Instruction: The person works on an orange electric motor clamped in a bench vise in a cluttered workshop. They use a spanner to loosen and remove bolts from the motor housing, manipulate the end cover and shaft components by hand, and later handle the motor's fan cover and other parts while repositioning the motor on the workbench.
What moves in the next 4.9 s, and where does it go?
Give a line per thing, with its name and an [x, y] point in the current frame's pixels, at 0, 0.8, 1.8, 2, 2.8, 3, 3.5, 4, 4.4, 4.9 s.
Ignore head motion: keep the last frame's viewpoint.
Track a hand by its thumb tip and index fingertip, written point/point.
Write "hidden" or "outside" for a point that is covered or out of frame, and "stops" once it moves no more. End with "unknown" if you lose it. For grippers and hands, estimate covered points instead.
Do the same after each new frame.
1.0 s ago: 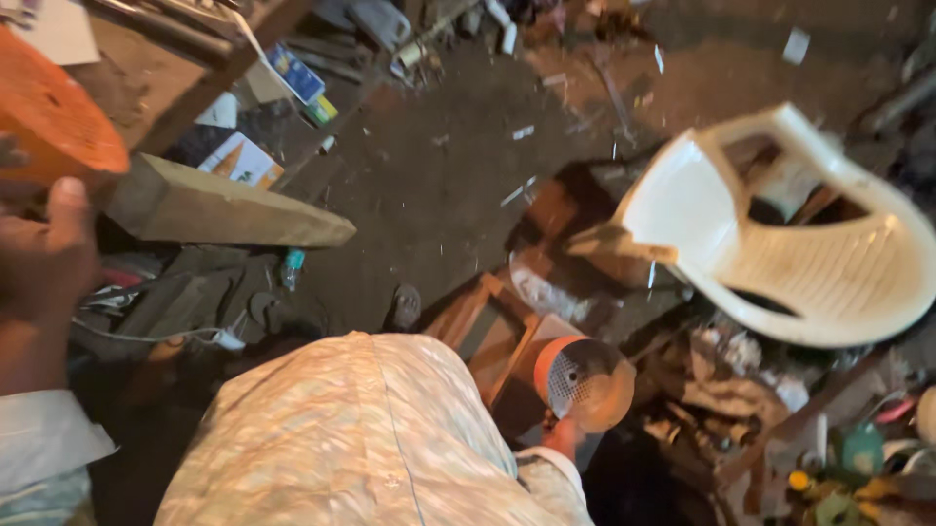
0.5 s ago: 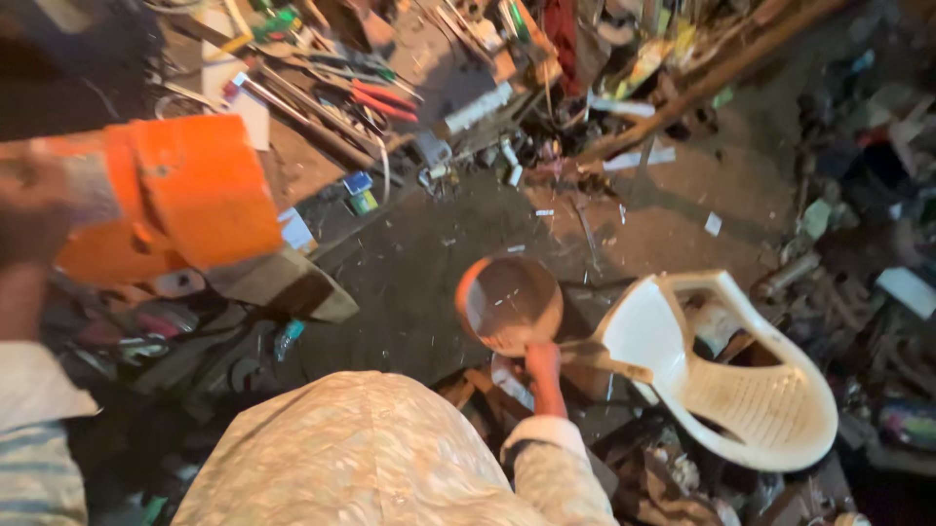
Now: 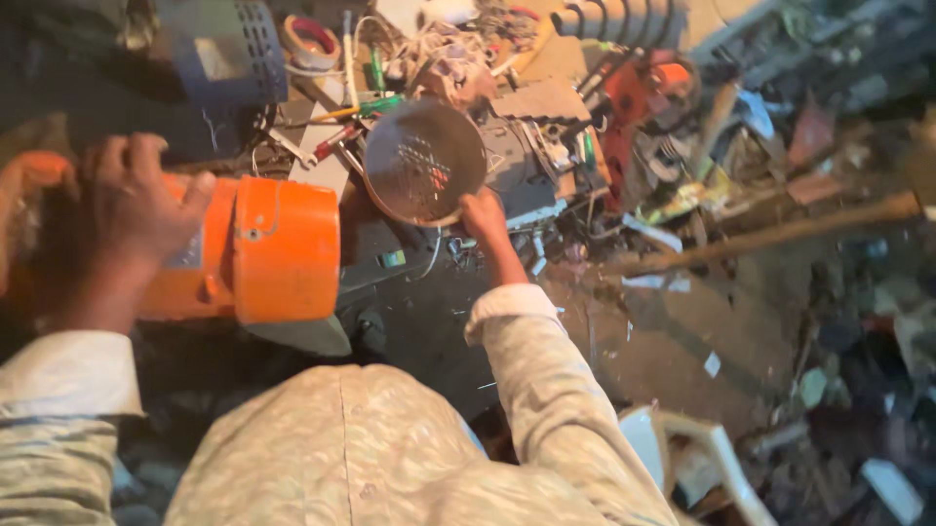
orange electric motor: [168, 245] [175, 293] [172, 250] [177, 242] [179, 249] [176, 247] [172, 244] [157, 236] stops
round perforated fan cover: [424, 162] [395, 133] [395, 123] stops
left hand: [201, 182]/[158, 162] [133, 236]/[100, 225] [189, 175]/[141, 159] [200, 166]/[150, 155] [196, 169]/[154, 161] [183, 172]/[145, 165] [206, 156]/[182, 133] [400, 202]/[406, 174] [403, 205]/[404, 185] [410, 211]/[399, 208]
right hand: [464, 196]/[469, 201] [437, 162]/[436, 155] [417, 131]/[404, 119] [391, 161]/[368, 133] [420, 121]/[421, 115] [418, 119]/[414, 111] [403, 143]/[405, 130] [413, 195]/[412, 180] [421, 210]/[431, 191] [413, 211]/[409, 188]

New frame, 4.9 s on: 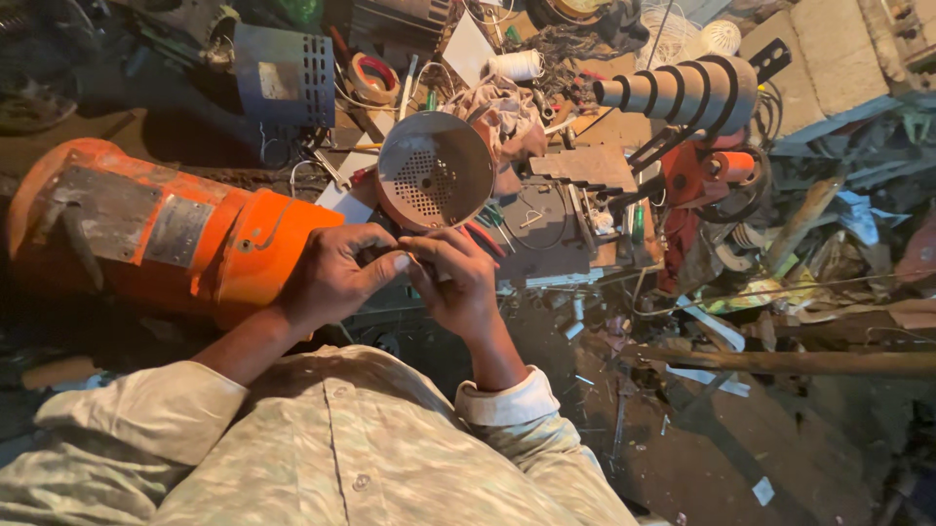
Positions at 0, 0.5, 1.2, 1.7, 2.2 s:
orange electric motor: [168, 237] [168, 237] [168, 237] [186, 242] [214, 247]
small metal bolt: [405, 253] [357, 234] [285, 205] [263, 233] [244, 243]
left hand: [404, 260]/[397, 255] [370, 213]/[367, 214] [274, 214]/[282, 216] [114, 144]/[67, 130] [138, 121]/[56, 91]
right hand: [409, 261]/[407, 238] [439, 192]/[437, 182] [303, 220]/[292, 198] [282, 226]/[267, 219] [259, 232]/[243, 232]

